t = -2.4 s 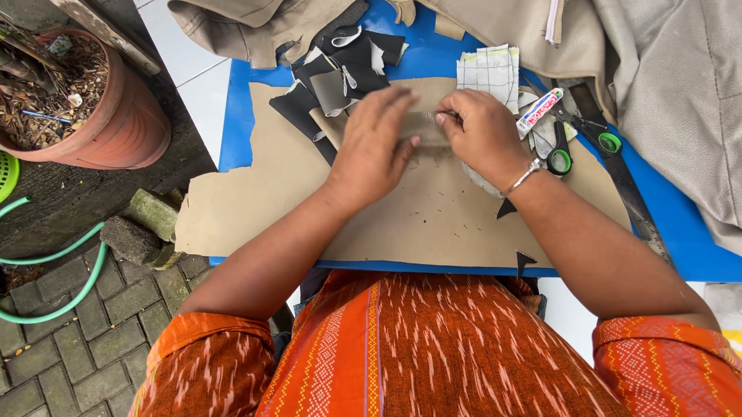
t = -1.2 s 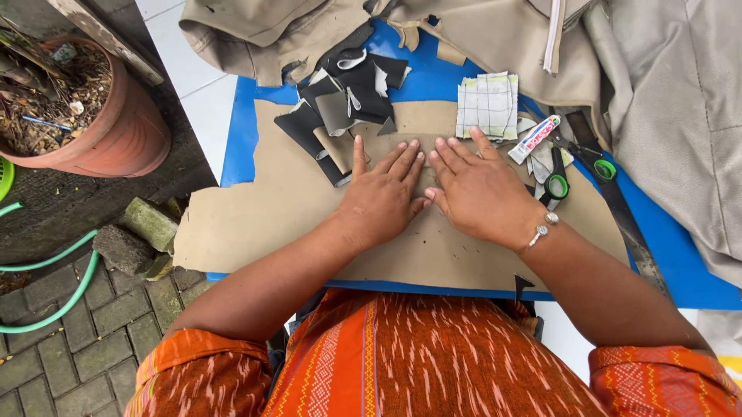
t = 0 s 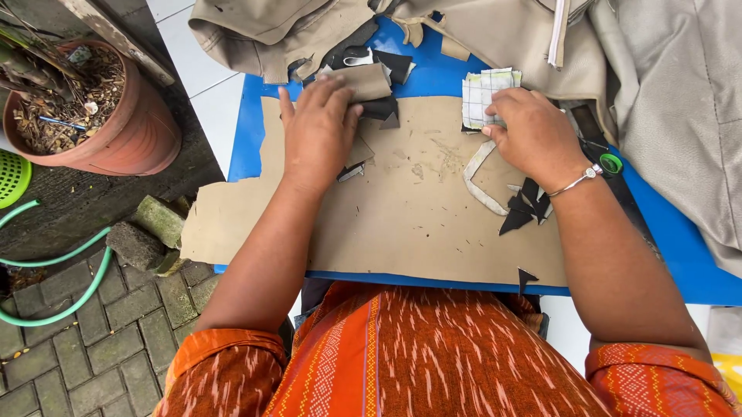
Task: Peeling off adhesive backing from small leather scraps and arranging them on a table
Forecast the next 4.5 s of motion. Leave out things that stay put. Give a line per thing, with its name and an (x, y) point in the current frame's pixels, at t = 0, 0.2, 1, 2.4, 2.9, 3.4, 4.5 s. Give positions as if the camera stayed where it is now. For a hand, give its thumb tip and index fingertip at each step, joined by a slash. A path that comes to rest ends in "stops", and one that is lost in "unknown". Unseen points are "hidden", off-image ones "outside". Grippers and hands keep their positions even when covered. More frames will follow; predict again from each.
small black leather piece: (496, 89) (498, 89) (498, 89) (431, 147) stops
wide black leather piece with grid backing: (475, 109) (475, 96) (484, 97) stops
left hand: (359, 109)/(352, 94) (389, 119)/(384, 95) (423, 172)/(428, 150) (420, 148)/(406, 125) (419, 137)/(430, 135) (430, 158)/(433, 152) (429, 162)/(424, 153)
right hand: (489, 131)/(490, 114) (496, 121)/(493, 116) (500, 115)/(500, 111) (445, 154)/(444, 149) (449, 139)/(451, 139) (447, 141)/(452, 140) (444, 142)/(447, 152)

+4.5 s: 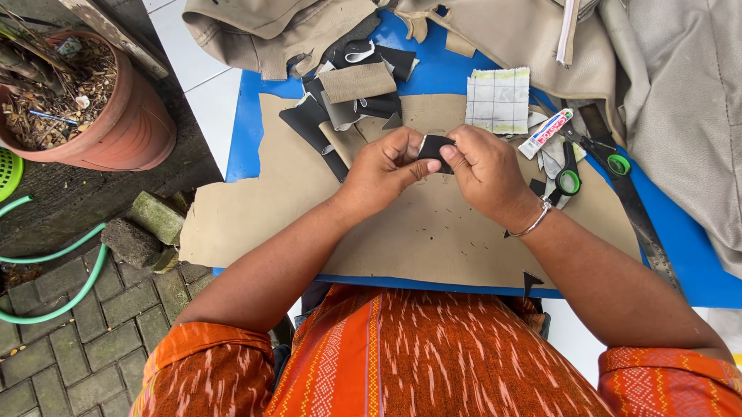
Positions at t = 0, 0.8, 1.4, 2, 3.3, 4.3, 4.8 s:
small black leather piece: (436, 153) (392, 142) (358, 135) stops
wide black leather piece with grid backing: (497, 101) (492, 93) (434, 136) (436, 141) (425, 133) (420, 135) (428, 136)
left hand: (432, 163)/(427, 154) (365, 98)/(343, 55) (426, 145)/(413, 104) (428, 148)/(432, 132) (455, 208)/(442, 149) (439, 185)/(432, 150) (438, 188)/(426, 147)
right hand: (448, 143)/(451, 153) (488, 118)/(486, 114) (432, 157)/(435, 131) (445, 136)/(450, 122) (443, 138)/(438, 114) (435, 163)/(430, 127) (436, 177)/(440, 149)

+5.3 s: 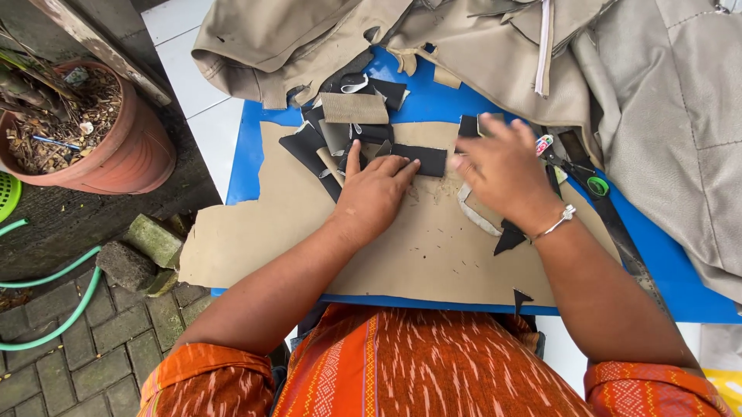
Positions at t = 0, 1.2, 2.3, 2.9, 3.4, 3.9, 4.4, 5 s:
wide black leather piece with grid backing: (419, 160) (326, 95) stops
small grey leather piece: (493, 120) (423, 147) (426, 156) (426, 153) (425, 156) (427, 155) (429, 153) (422, 157)
left hand: (406, 188)/(415, 163) (414, 153)/(416, 149) (424, 170)/(426, 166) (427, 173)/(427, 162) (419, 165)/(421, 157) (423, 169)/(424, 159) (429, 179)/(428, 160) (424, 176)/(421, 162)
right hand: (454, 162)/(455, 145) (437, 159)/(432, 151) (433, 168)/(435, 168) (433, 167)/(435, 164) (429, 173)/(433, 164) (432, 167)/(434, 165) (432, 167)/(437, 164) (432, 171)/(433, 170)

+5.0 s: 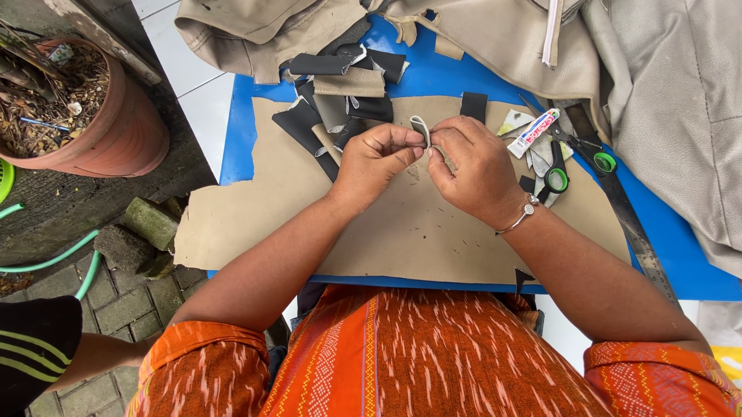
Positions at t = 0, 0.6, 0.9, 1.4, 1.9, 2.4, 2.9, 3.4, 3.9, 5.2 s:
left hand: (424, 152)/(421, 137) (428, 151)/(422, 138) (424, 148)/(422, 136) (425, 150)/(420, 139) (425, 152)/(422, 139) (418, 139)/(408, 127) (421, 150)/(408, 133) (421, 153)/(412, 135) (414, 136)/(411, 123) (419, 140)/(417, 136)
right hand: (432, 145)/(433, 145) (432, 139)/(432, 140) (429, 144)/(430, 139) (428, 147)/(431, 144) (433, 142)/(432, 146) (424, 140)/(427, 132) (428, 144)/(430, 138) (437, 134)/(432, 140) (430, 139)/(425, 133) (435, 139)/(431, 126)

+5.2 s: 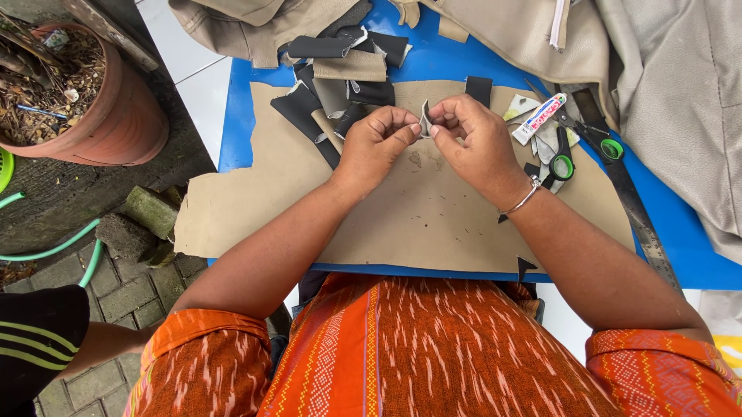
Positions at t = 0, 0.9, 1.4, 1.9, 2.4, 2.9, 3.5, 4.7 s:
left hand: (421, 126)/(420, 123) (420, 133)/(417, 123) (407, 111)/(405, 107) (397, 105)/(395, 94) (416, 140)/(416, 129) (431, 195)/(433, 150) (435, 195)/(432, 149) (423, 162)/(429, 139)
right hand: (438, 125)/(434, 112) (445, 116)/(442, 120) (450, 119)/(445, 114) (465, 142)/(438, 88) (435, 139)/(426, 128) (442, 135)/(442, 114) (449, 129)/(432, 113) (453, 173)/(436, 139)

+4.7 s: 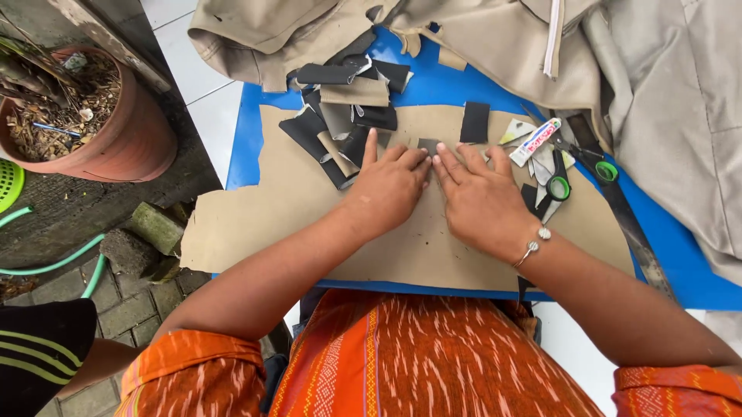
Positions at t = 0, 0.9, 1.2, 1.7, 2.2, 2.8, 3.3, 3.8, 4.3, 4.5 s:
small grey leather piece: (430, 148) (372, 79) stops
long black leather strip with white backing: (475, 123) (468, 123) (465, 115) (430, 132) (424, 129) (429, 143) (430, 143) (439, 116) (447, 143) (427, 138)
left hand: (422, 184)/(427, 161) (364, 111)/(364, 80) (431, 157)/(433, 137) (435, 150)/(424, 130) (431, 143)/(428, 134) (425, 145)/(427, 144) (423, 143)/(424, 143) (388, 119)/(392, 122) (407, 169)/(422, 181) (420, 136)/(414, 131)
right hand: (451, 194)/(434, 162) (473, 142)/(468, 124) (466, 135)/(467, 127) (441, 139)/(433, 132) (441, 135)/(431, 133) (445, 137)/(433, 138) (439, 133)/(433, 143) (490, 109)/(483, 116) (482, 99)/(477, 106) (485, 113)/(461, 105)

